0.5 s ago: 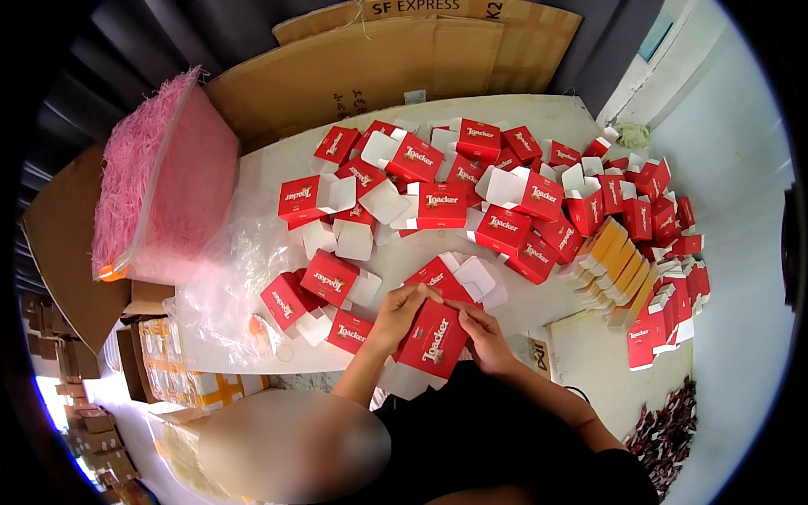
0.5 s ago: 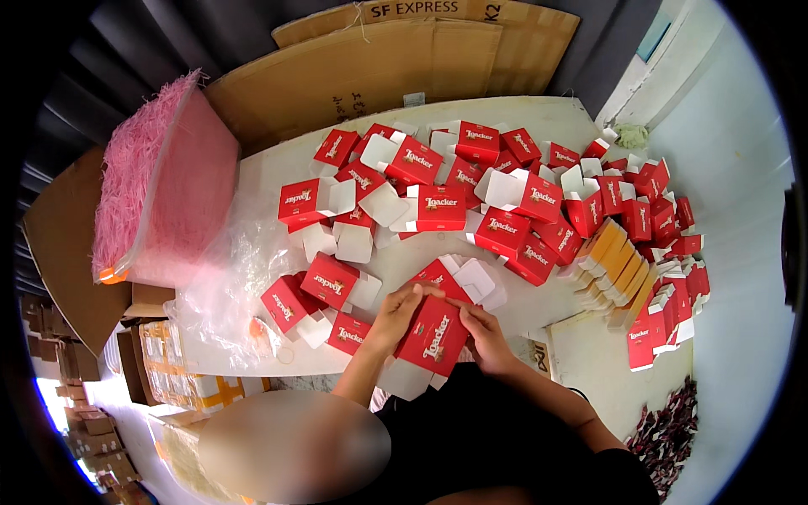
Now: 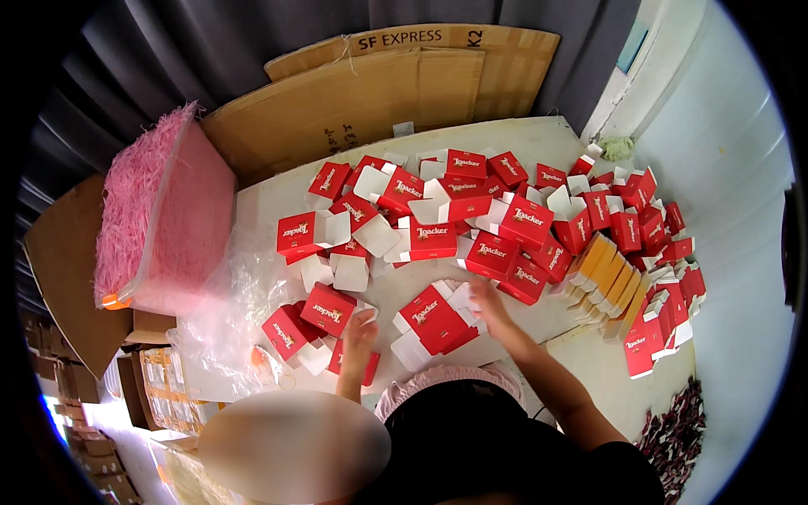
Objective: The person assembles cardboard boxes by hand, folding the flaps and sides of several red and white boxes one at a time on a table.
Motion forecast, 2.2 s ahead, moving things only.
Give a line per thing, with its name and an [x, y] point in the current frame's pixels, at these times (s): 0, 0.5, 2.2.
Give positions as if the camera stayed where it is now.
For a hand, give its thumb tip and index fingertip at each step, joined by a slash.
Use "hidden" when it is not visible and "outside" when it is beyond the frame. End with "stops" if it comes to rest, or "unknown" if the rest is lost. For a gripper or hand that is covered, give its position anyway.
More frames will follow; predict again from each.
red and white Loacker box: [436, 318] [438, 316] [438, 348]
left hand: [375, 322]/[370, 309] [431, 348]/[400, 306] [432, 353]/[417, 284]
right hand: [472, 284]/[478, 274] [472, 316]/[484, 295] [489, 289]/[487, 260]

